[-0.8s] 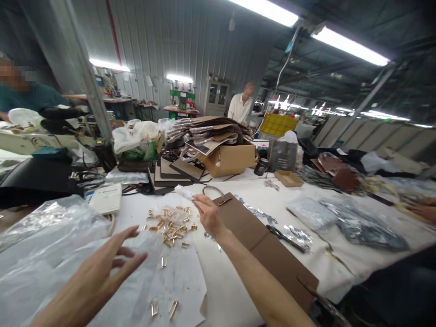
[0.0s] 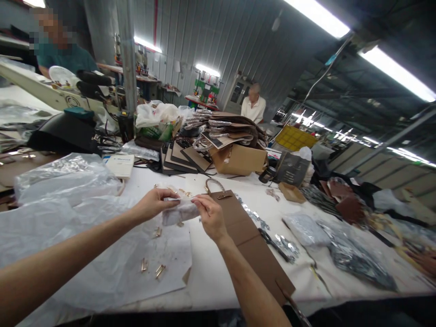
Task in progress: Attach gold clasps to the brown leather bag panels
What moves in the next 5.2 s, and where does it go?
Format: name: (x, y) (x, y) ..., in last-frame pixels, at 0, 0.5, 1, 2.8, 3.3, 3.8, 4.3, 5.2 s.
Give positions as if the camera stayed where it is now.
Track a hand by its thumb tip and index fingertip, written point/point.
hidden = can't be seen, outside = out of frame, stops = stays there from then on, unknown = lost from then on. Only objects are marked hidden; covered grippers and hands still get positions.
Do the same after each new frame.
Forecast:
small white tissue sheet: (180, 213) (188, 182) (189, 173) (190, 182) (196, 177) (183, 180) (174, 178) (119, 228)
large crumpled white tissue paper: (72, 245) (72, 245) (72, 245) (72, 245) (72, 245) (72, 245) (72, 245) (66, 270)
left hand: (181, 203)/(181, 202) (185, 167)/(187, 165) (186, 159)/(188, 158) (102, 241)/(90, 246) (161, 186)/(166, 188) (171, 163)/(177, 163) (179, 161)/(186, 163) (52, 272)/(15, 224)
right hand: (196, 201)/(189, 202) (203, 170)/(197, 169) (202, 169)/(197, 168) (200, 172)/(197, 175) (214, 182)/(209, 184) (198, 184)/(193, 185) (184, 174)/(180, 170) (130, 232)/(124, 234)

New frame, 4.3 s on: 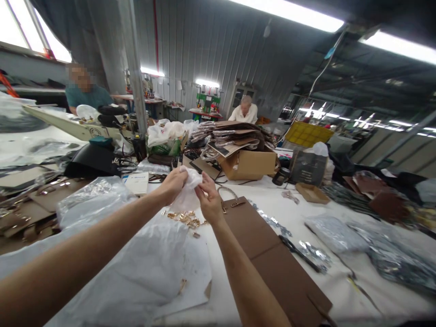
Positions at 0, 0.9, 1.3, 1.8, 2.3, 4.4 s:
small white tissue sheet: (187, 191) (142, 243) hidden hidden hidden hidden
large crumpled white tissue paper: (129, 268) (100, 285) (82, 301) (69, 305) (71, 264) hidden
left hand: (190, 175)/(196, 176) (90, 286)/(61, 243) (99, 267)/(88, 236) (101, 257)/(100, 242) (105, 238)/(129, 237) outside
right hand: (196, 187)/(191, 183) (151, 246)/(146, 248) (107, 268)/(101, 276) (134, 243)/(129, 243) (123, 264)/(119, 266) outside

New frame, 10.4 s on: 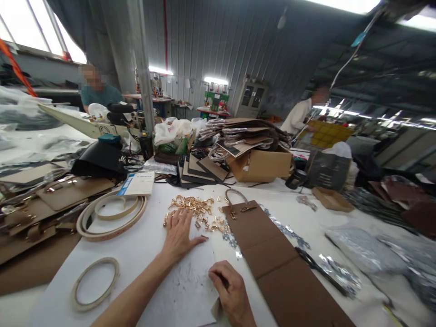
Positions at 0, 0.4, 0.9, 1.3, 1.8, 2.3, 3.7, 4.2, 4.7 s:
gold clasp: hidden hidden hidden hidden hidden (178, 224) (194, 298) (196, 311) outside
left hand: (202, 235)/(192, 211) (199, 222)/(196, 209) (200, 249)/(208, 233) (183, 227)/(183, 222) (192, 217)/(187, 220) (183, 214)/(185, 217) (195, 294)/(199, 296) (200, 303)/(199, 316) (202, 317)/outside
right hand: (213, 273)/(210, 279) (213, 272)/(210, 277) (213, 272)/(210, 278) (213, 272)/(210, 277) (214, 272)/(210, 274) (216, 268)/(213, 267) (197, 309)/(198, 291) (209, 319)/(196, 309) outside

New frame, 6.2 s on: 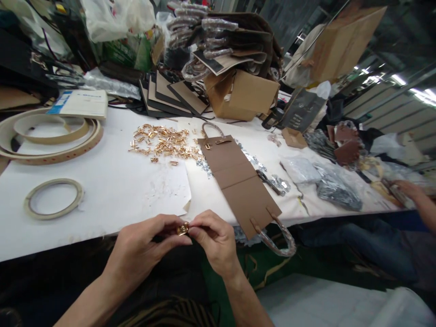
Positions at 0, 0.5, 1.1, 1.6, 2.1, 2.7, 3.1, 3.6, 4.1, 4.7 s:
gold clasp: (183, 229) (185, 231) (183, 236) (182, 232) (182, 232) (184, 244) (186, 244) (184, 249) (190, 253) (193, 247)
left hand: (189, 242)/(184, 224) (181, 242)/(185, 229) (182, 241)/(183, 231) (182, 241)/(180, 229) (183, 236)/(183, 221) (183, 246)/(184, 237) (182, 249)/(183, 239) (183, 253)/(187, 244) (184, 258)/(195, 251) (184, 253)/(191, 243)
right hand: (189, 229)/(187, 227) (189, 235)/(189, 233) (190, 236)/(189, 237) (191, 236)/(189, 231) (184, 242)/(181, 237) (190, 250)/(188, 241) (195, 251)/(190, 240) (197, 256)/(188, 247) (200, 253)/(193, 248) (209, 236)/(184, 241)

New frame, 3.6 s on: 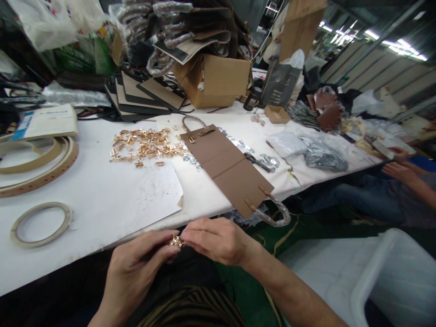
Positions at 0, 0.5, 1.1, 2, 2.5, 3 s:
brown leather bag panel with handles: (226, 167) (226, 167) (226, 167) (226, 167) (226, 162) (219, 159)
gold clasp: (176, 242) (182, 244) (186, 238) hidden hidden (225, 185)
left hand: (177, 246)/(180, 237) (178, 249)/(185, 241) (178, 245)/(185, 235) (201, 131)/(198, 126) (202, 125)/(198, 121) (196, 110)/(183, 100)
right hand: (190, 245)/(179, 239) (192, 242)/(184, 239) (198, 225)/(179, 235) unknown

